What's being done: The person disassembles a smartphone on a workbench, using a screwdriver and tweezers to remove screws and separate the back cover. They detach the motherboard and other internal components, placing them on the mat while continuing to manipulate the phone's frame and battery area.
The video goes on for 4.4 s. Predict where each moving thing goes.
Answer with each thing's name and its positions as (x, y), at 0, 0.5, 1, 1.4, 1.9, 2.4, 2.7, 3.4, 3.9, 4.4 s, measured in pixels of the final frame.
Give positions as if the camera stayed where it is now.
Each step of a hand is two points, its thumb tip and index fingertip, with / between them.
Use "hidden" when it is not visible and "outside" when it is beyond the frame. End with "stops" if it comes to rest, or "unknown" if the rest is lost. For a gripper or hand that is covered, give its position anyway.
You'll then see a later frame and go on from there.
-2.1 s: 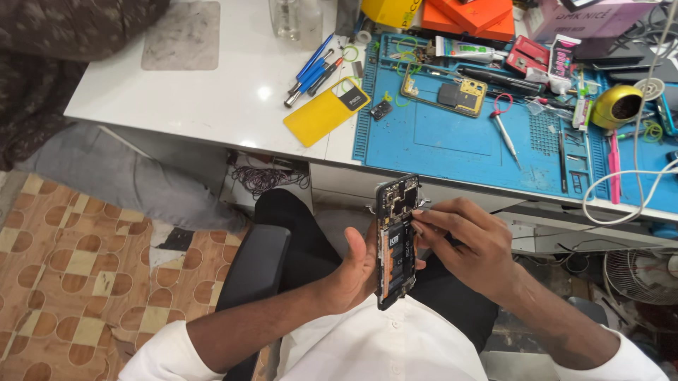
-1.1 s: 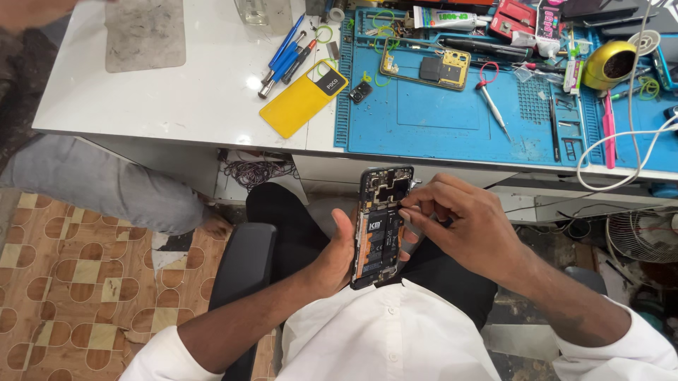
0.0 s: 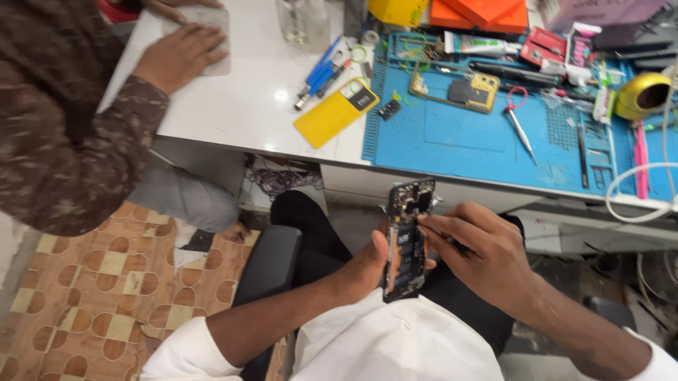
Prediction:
opened smartphone with exposed battery and motherboard: (408, 239) (412, 249) (412, 226) (408, 217) (412, 222) (404, 232) (398, 240) (403, 242) (407, 243) (411, 246)
left hand: (375, 234)/(430, 234) (392, 241)/(428, 231) (407, 205)/(425, 199) (411, 192)/(429, 188) (401, 191)/(422, 188) (373, 208)/(418, 212) (362, 212)/(424, 226) (369, 229)/(421, 235) (384, 242)/(418, 222) (402, 252)/(425, 217)
right hand: (429, 235)/(425, 215) (432, 242)/(433, 225) (418, 235)/(425, 221) (417, 229)/(421, 217) (418, 232)/(428, 227) (425, 235)/(435, 226) (431, 242)/(440, 228) (423, 241)/(420, 224) (419, 243)/(419, 225) (424, 249)/(423, 229)

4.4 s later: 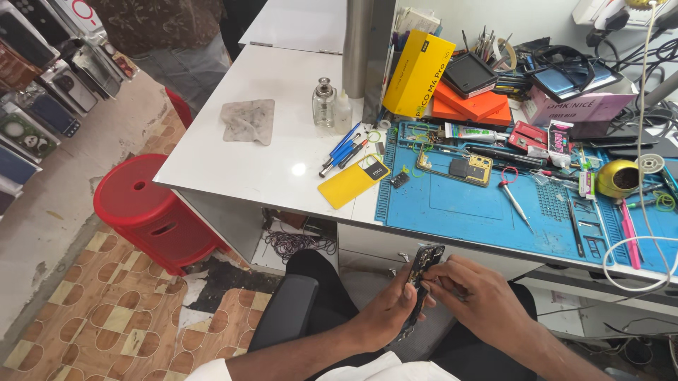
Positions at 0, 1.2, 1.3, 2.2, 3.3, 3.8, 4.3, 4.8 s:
opened smartphone with exposed battery and motherboard: (417, 288) (413, 289) (413, 289) (408, 285) (402, 284) stops
left hand: (409, 288)/(430, 265) (402, 291)/(428, 270) (401, 291)/(429, 271) (379, 285)/(420, 280) (362, 269)/(424, 277) (358, 269)/(422, 281) (360, 271)/(426, 280) (363, 271)/(429, 278)
right hand: (429, 291)/(428, 274) (422, 290)/(424, 276) (422, 290)/(424, 276) (417, 297)/(415, 267) (418, 295)/(422, 276) (426, 283)/(428, 259) (427, 287)/(437, 271) (434, 279)/(440, 267)

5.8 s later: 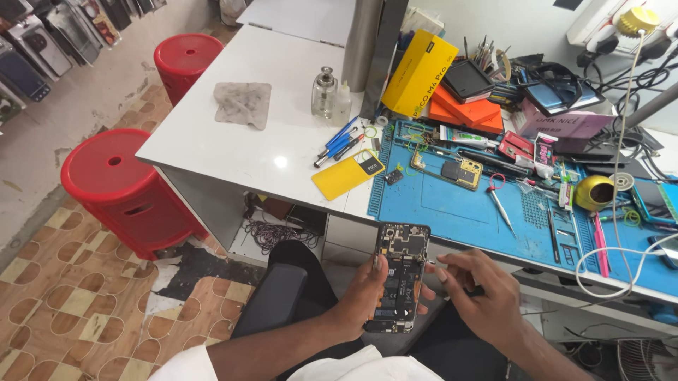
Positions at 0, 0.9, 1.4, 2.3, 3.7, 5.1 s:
opened smartphone with exposed battery and motherboard: (397, 277) (402, 278) (409, 279) (417, 284) (419, 283) (417, 288)
left hand: (379, 257)/(419, 259) (410, 292)/(419, 275) (419, 305)/(417, 258) (436, 316)/(423, 264) (441, 315)/(417, 255) (437, 318)/(428, 281)
right hand: (442, 273)/(444, 256) (435, 280)/(439, 267) (438, 275)/(438, 261) (433, 270)/(430, 257) (425, 274)/(425, 260) (436, 269)/(435, 257)

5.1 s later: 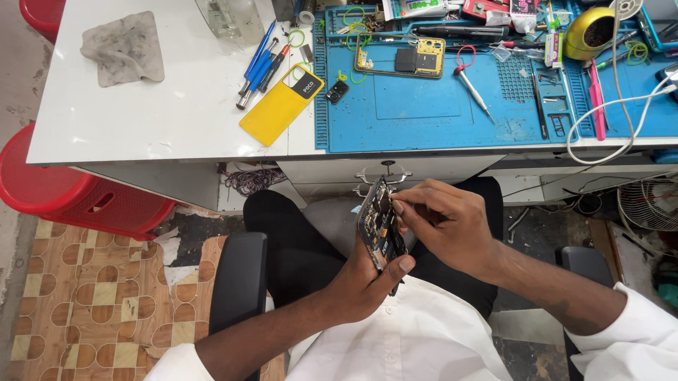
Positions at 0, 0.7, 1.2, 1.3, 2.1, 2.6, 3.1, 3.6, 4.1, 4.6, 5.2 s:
opened smartphone with exposed battery and motherboard: (382, 233) (387, 227) (387, 226) (384, 225) (377, 236) (380, 243) (384, 243) (386, 246) (386, 249) (381, 249) (381, 258)
left hand: (409, 261)/(397, 218) (415, 260)/(386, 204) (416, 256)/(385, 199) (413, 257)/(384, 199) (392, 255)/(389, 216) (398, 261)/(395, 218) (397, 261)/(395, 215) (399, 260)/(397, 215) (399, 261)/(396, 210) (398, 272)/(405, 231) (399, 284)/(412, 249)
right hand: (399, 208)/(394, 195) (397, 212)/(394, 196) (393, 207)/(393, 193) (395, 205)/(394, 193) (399, 213)/(402, 194) (405, 223)/(404, 208) (405, 224)/(405, 207) (408, 222)/(408, 206) (408, 218)/(409, 205) (411, 225)/(410, 211) (409, 242)/(412, 225)

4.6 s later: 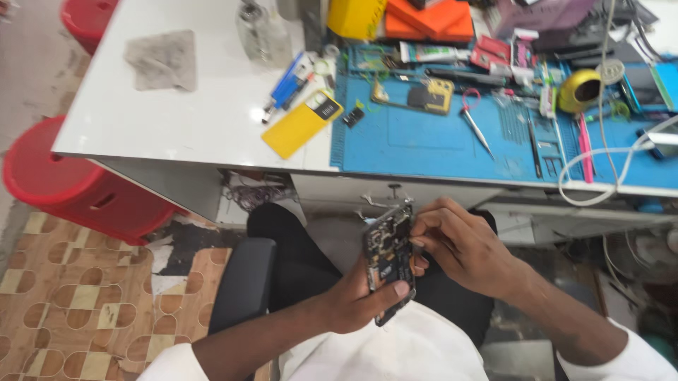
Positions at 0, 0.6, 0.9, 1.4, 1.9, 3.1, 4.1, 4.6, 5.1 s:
opened smartphone with exposed battery and motherboard: (389, 262) (389, 269) (390, 268) (391, 269) (388, 259) (387, 247) (373, 250) (368, 248) (365, 249)
left hand: (403, 285)/(412, 248) (405, 296)/(418, 264) (405, 294)/(415, 260) (404, 295)/(417, 259) (405, 287)/(406, 233) (412, 278)/(397, 223) (389, 269)/(389, 218) (371, 257)/(396, 222) (362, 248)/(391, 223)
right hand: (419, 241)/(420, 227) (417, 257)/(422, 240) (419, 254)/(420, 238) (423, 250)/(423, 237) (421, 241)/(423, 223) (402, 231)/(400, 214) (422, 205)/(417, 202) (410, 218)/(401, 223) (418, 222)/(408, 218)

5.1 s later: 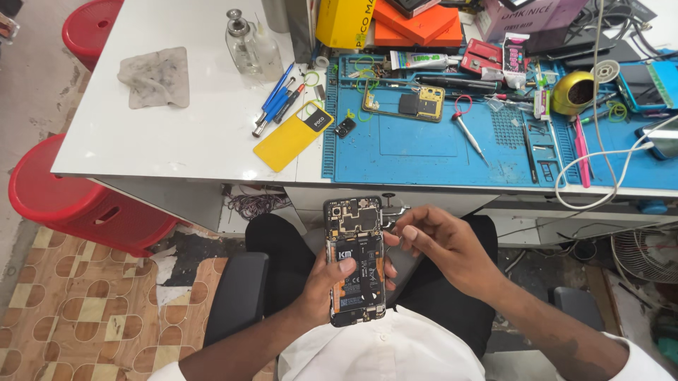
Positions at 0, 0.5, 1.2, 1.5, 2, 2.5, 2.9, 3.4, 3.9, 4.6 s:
opened smartphone with exposed battery and motherboard: (355, 260) (365, 260) (367, 259) (370, 256) (365, 253) (362, 250) stops
left hand: (351, 261)/(382, 233) (338, 257)/(380, 234) (344, 257)/(382, 237) (345, 238)/(390, 247) (366, 240)/(387, 238) (359, 236)/(380, 237) (363, 238)/(388, 227) (338, 232)/(389, 229) (324, 228)/(391, 233) (324, 223)/(391, 229)
right hand: (410, 230)/(400, 226) (391, 267)/(384, 235) (387, 264)/(380, 239) (394, 260)/(396, 246) (394, 257)/(394, 240) (393, 255)/(398, 235) (413, 234)/(416, 222) (539, 149)/(555, 139) (549, 143)/(554, 137) (540, 134)/(548, 137)

